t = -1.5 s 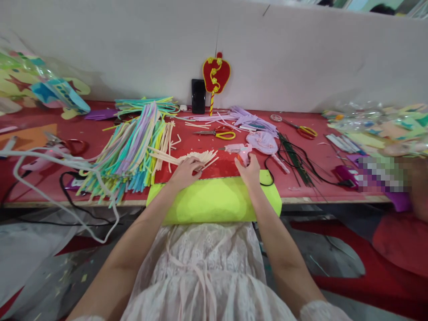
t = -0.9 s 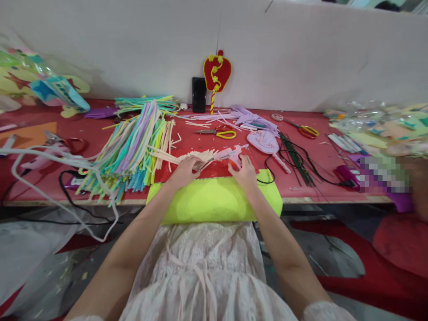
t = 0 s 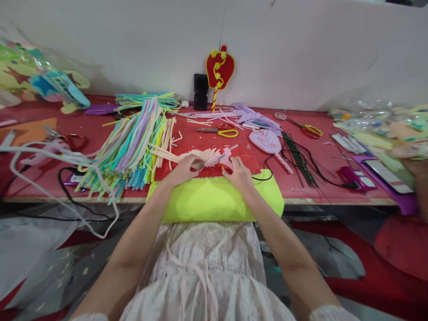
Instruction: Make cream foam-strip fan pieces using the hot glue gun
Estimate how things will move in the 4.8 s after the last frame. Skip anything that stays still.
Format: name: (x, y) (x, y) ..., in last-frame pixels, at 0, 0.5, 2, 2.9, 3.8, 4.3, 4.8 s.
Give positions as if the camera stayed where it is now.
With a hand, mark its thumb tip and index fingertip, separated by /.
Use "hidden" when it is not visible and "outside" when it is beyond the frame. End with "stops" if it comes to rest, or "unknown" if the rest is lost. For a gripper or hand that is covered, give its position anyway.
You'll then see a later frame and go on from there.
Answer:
pink hot glue gun: (223, 157) (223, 157) (224, 158) (228, 156) (243, 152) (236, 154) (237, 153)
left hand: (198, 170)/(203, 161) (198, 172)/(203, 164) (198, 171)/(203, 163) (199, 170)/(203, 163) (205, 163)/(208, 161) stops
right hand: (224, 168)/(229, 159) (224, 168)/(228, 159) (225, 168)/(229, 160) (226, 167)/(232, 159) (240, 160)/(248, 155) (235, 163)/(242, 156) (235, 162)/(242, 155)

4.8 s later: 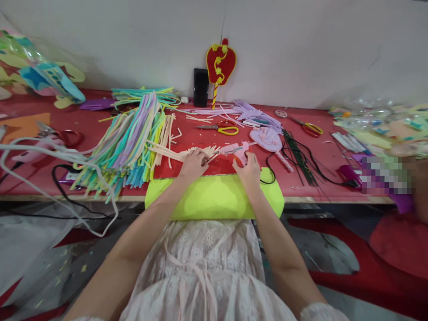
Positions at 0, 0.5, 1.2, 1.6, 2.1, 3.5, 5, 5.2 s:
pink hot glue gun: (238, 151) (233, 152) (228, 153) (228, 153) (228, 153) (233, 152) (239, 151) (241, 151)
right hand: (236, 160)/(243, 153) (231, 162)/(238, 155) (228, 163)/(233, 154) (228, 162)/(233, 153) (228, 163)/(233, 153) (234, 162)/(238, 153) (239, 161)/(244, 152) (240, 161)/(245, 152)

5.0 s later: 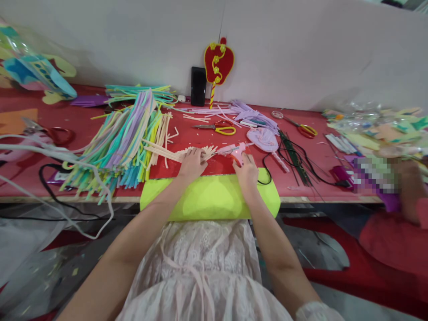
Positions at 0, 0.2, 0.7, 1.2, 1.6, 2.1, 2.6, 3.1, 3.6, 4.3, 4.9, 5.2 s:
pink hot glue gun: (236, 151) (238, 151) (258, 153) (261, 156) stops
cream strip fan piece: (197, 155) (198, 155) (197, 156) (196, 156) (196, 156) (197, 156) (177, 87) (193, 127) (199, 130) (205, 137) (209, 135) (211, 135)
left hand: (203, 162)/(205, 155) (203, 162)/(205, 156) (203, 163)/(204, 154) (191, 175)/(196, 163) (190, 175)/(197, 164) (180, 161)/(193, 155) (174, 110)/(175, 113) (201, 137)/(198, 134) (214, 148)/(212, 146) (166, 136)/(180, 138) (216, 169)/(217, 174) (201, 135)/(205, 125)
right hand: (236, 161)/(241, 152) (237, 161)/(243, 152) (255, 155)/(267, 155) (216, 170)/(213, 160) (210, 173)/(204, 165) (220, 168)/(213, 161) (237, 160)/(238, 152) (214, 159)/(211, 151) (220, 144)/(219, 144) (224, 143)/(223, 143) (228, 143)/(228, 142) (230, 142)/(228, 141)

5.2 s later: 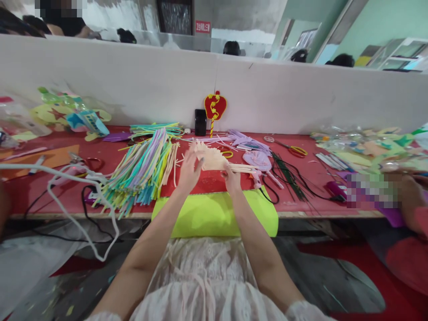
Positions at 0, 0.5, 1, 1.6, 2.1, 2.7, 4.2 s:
cream strip fan piece: (211, 159) (213, 158) (205, 164) (199, 162) (201, 161) (202, 161) (207, 169)
left hand: (203, 159)/(205, 152) (178, 156)/(182, 154) (202, 167)/(200, 165) (197, 164)/(195, 163) (197, 165)/(195, 165) (199, 165)/(197, 166) unknown
right hand: (226, 164)/(225, 163) (228, 163)/(228, 163) (221, 165)/(221, 168) (199, 178)/(198, 178) (200, 177)/(204, 180) (201, 176)/(204, 180) (223, 166)/(224, 167)

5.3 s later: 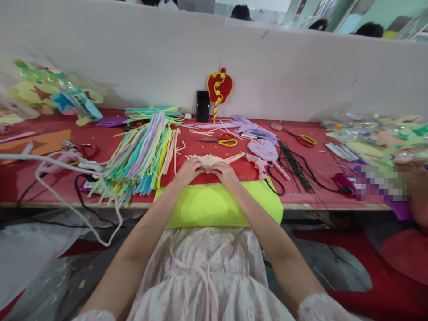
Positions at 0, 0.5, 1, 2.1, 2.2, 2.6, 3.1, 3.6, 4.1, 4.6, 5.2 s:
left hand: (205, 171)/(207, 169) (206, 171)/(208, 169) (205, 170)/(208, 169) (205, 170)/(206, 169) (206, 170)/(207, 168) (206, 171)/(207, 169) (205, 170)/(208, 170) (205, 170)/(207, 169) (193, 159)/(195, 155) (198, 166)/(200, 160) (194, 158)/(197, 149)
right hand: (211, 170)/(208, 171) (210, 171)/(207, 171) (210, 171)/(207, 171) (210, 171)/(208, 171) (209, 171)/(208, 171) (209, 171)/(207, 171) (209, 171)/(207, 171) (210, 170)/(208, 170) (257, 160)/(263, 159) (266, 163)/(267, 165) (260, 161)/(261, 158)

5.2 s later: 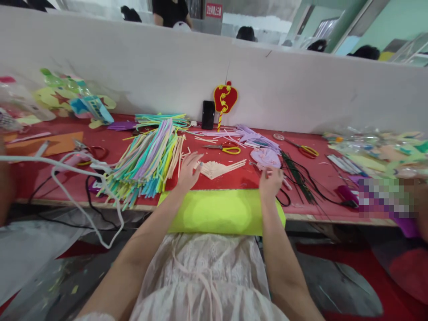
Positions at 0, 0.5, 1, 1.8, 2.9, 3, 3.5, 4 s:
single cream strip: hidden hidden hidden hidden (185, 149) (185, 149) (201, 136) (230, 160)
left hand: (200, 164)/(203, 155) (191, 159)/(200, 162) (184, 157)/(188, 155) (175, 161)/(176, 161) (175, 164)/(174, 162) (175, 163)/(176, 161) (177, 165)/(178, 163) (203, 168)/(204, 161)
right hand: (263, 169)/(264, 167) (194, 163)/(191, 159) (236, 145)/(234, 143) (228, 154)/(225, 159) (185, 162)/(187, 160) (186, 162)/(187, 161) (202, 148)/(202, 150) (224, 159)/(222, 161)

